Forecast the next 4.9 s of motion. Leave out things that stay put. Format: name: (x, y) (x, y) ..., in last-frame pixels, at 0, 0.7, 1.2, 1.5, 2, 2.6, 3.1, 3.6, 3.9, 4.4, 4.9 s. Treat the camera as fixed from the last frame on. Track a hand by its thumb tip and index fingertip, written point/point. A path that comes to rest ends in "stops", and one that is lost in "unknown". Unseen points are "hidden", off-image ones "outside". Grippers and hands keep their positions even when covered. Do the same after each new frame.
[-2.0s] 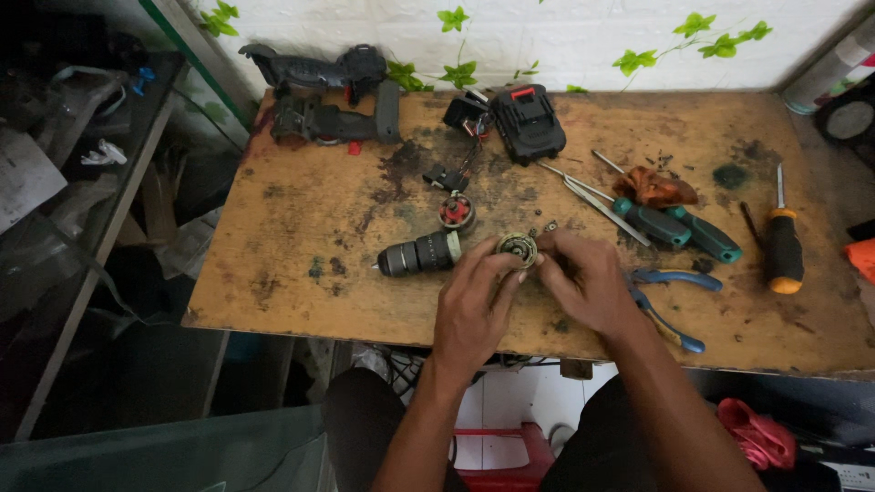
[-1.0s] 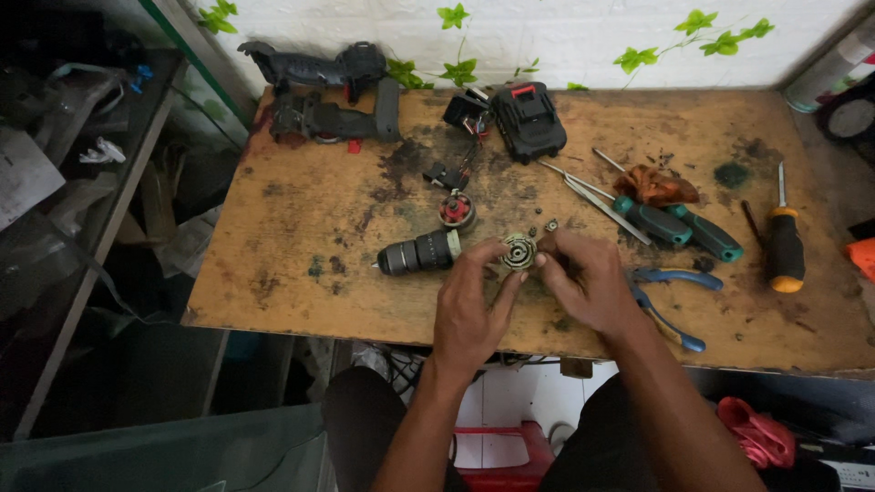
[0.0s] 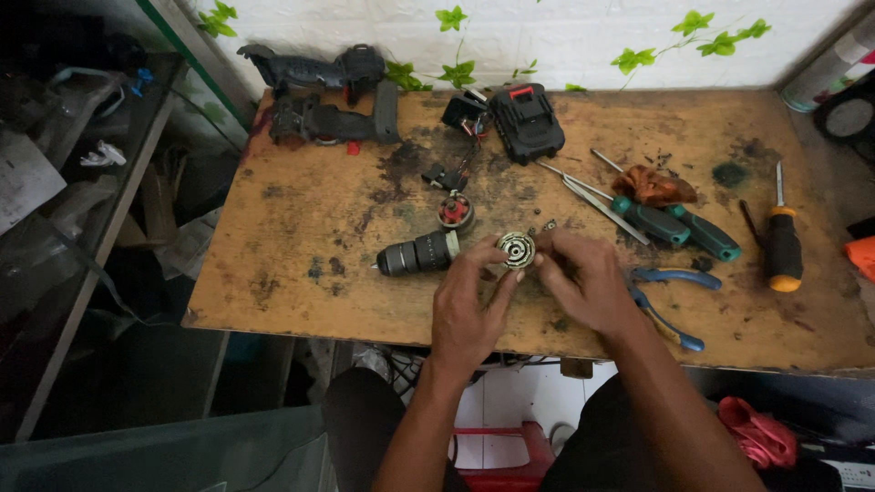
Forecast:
round metal gear assembly: (515, 250) (514, 256) (512, 256) (511, 254) (502, 262) (508, 273) (509, 286) (515, 289) (522, 290) stops
blue-handled needle-nose pliers: (659, 292) (659, 292) (659, 292) (659, 292) (659, 292) (659, 292) (620, 276) (638, 270) (582, 301) (561, 296) (560, 298)
left hand: (518, 270)/(505, 256) (513, 270)/(500, 240) (514, 269)/(499, 236) (517, 274)/(500, 230) (516, 272)/(500, 240) (522, 274)/(535, 261) (532, 286)/(528, 288) (551, 286)/(530, 294) (542, 290)/(528, 301) (550, 300)/(525, 298) (543, 300)/(532, 294)
right hand: (536, 251)/(529, 259) (537, 253)/(530, 262) (535, 250)/(529, 258) (535, 248)/(529, 257) (558, 229)/(541, 234) (644, 287)/(653, 261) (637, 308)/(629, 257) (645, 290)/(651, 242) (626, 292)/(607, 266) (629, 283)/(592, 271) (608, 286)/(591, 275)

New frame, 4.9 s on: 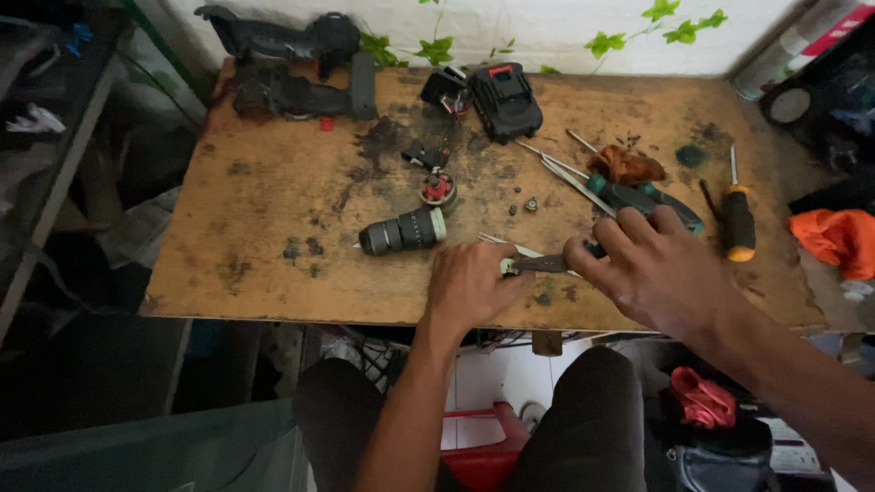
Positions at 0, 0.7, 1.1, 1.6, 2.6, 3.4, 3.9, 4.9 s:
round metal gear assembly: (509, 267) (507, 267) (508, 269) (494, 252) (492, 234) (499, 226) (487, 222) (489, 219)
blue-handled needle-nose pliers: (563, 261) (564, 264) (563, 265) (590, 244) (564, 275) (557, 280) stops
left hand: (530, 274)/(517, 269) (530, 278)/(508, 285) (530, 277)/(510, 283) (521, 239)/(524, 265) (479, 199)/(499, 218) (481, 180)/(504, 207) (480, 187)/(494, 202) (482, 184)/(505, 198)
right hand: (593, 257)/(577, 247) (592, 274)/(575, 251) (593, 277)/(576, 254) (597, 266)/(593, 229) (560, 304)/(566, 280) (536, 297)/(545, 298) (541, 288)/(544, 297) (548, 296)/(543, 308)

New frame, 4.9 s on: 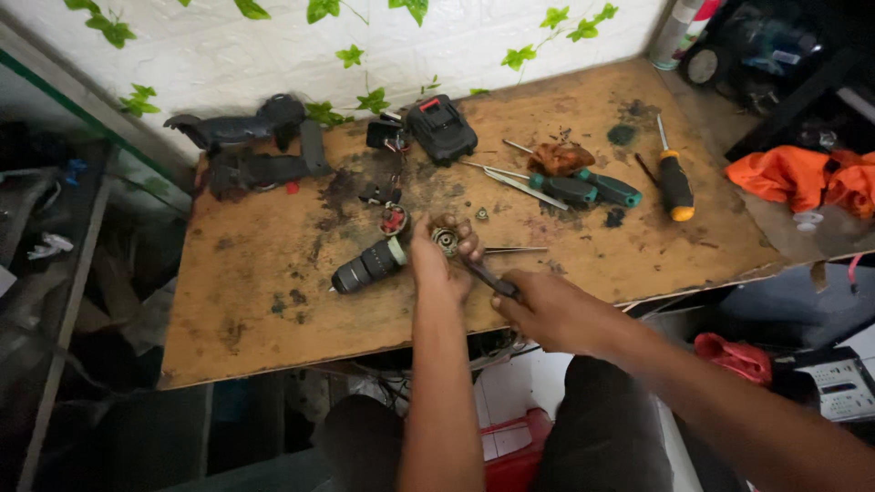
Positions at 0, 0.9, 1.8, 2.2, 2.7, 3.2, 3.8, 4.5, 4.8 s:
round metal gear assembly: (444, 241) (436, 250) (423, 259) (427, 256) (432, 257) stops
blue-handled needle-nose pliers: (495, 280) (528, 234) (539, 234) stops
metal tweezers: (509, 250) (509, 250) (467, 243) (484, 224) (459, 260) stops
left hand: (431, 211)/(452, 218) (426, 230)/(429, 223) (392, 243)/(416, 233) (412, 241)/(423, 232) (418, 242)/(426, 228) (422, 241)/(428, 229) (418, 242)/(431, 231) (426, 243)/(435, 225) (428, 242)/(436, 224)
right hand: (497, 298)/(502, 310) (533, 258)/(542, 225) (480, 251)/(477, 243) (489, 238)/(489, 227) (478, 268)/(464, 263) (476, 266)/(464, 266) (483, 265)/(474, 262) stops

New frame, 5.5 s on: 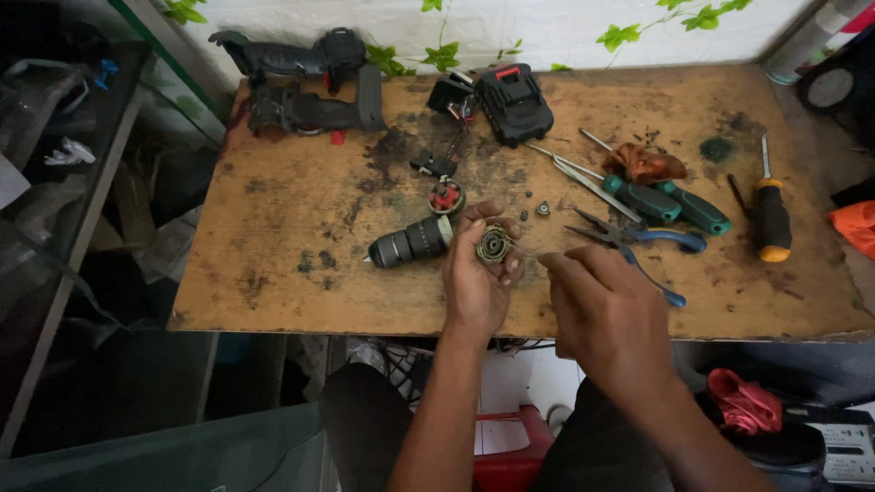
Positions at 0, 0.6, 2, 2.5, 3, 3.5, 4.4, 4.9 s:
metal tweezers: (530, 253) (528, 249) (555, 256) (556, 254) (541, 249) (525, 248) (529, 268) (530, 268)
left hand: (483, 225)/(497, 211) (487, 225)/(499, 210) (510, 234)/(508, 224) (499, 226)/(510, 216) (483, 223)/(506, 213) (481, 221)/(504, 215) (488, 223)/(501, 233) (485, 224)/(512, 229)
right hand: (552, 269)/(540, 263) (553, 271)/(539, 260) (573, 286)/(564, 264) (581, 267)/(566, 253) (570, 260)/(552, 254) (549, 277)/(538, 256) (565, 328)/(546, 279) (552, 335)/(544, 270)

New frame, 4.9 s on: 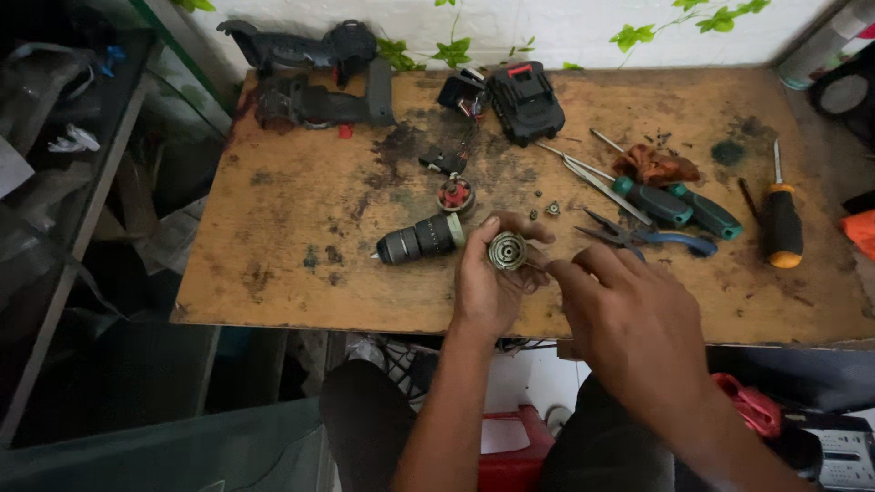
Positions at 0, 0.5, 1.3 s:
round metal gear assembly: (507, 251) (504, 253) (533, 236)
metal tweezers: (540, 268) (549, 258) (562, 244)
left hand: (494, 223)/(522, 228) (495, 221)/(527, 233) (545, 233)/(541, 213)
right hand: (560, 336)/(555, 270) (575, 274)/(566, 252) (575, 266)/(570, 251)

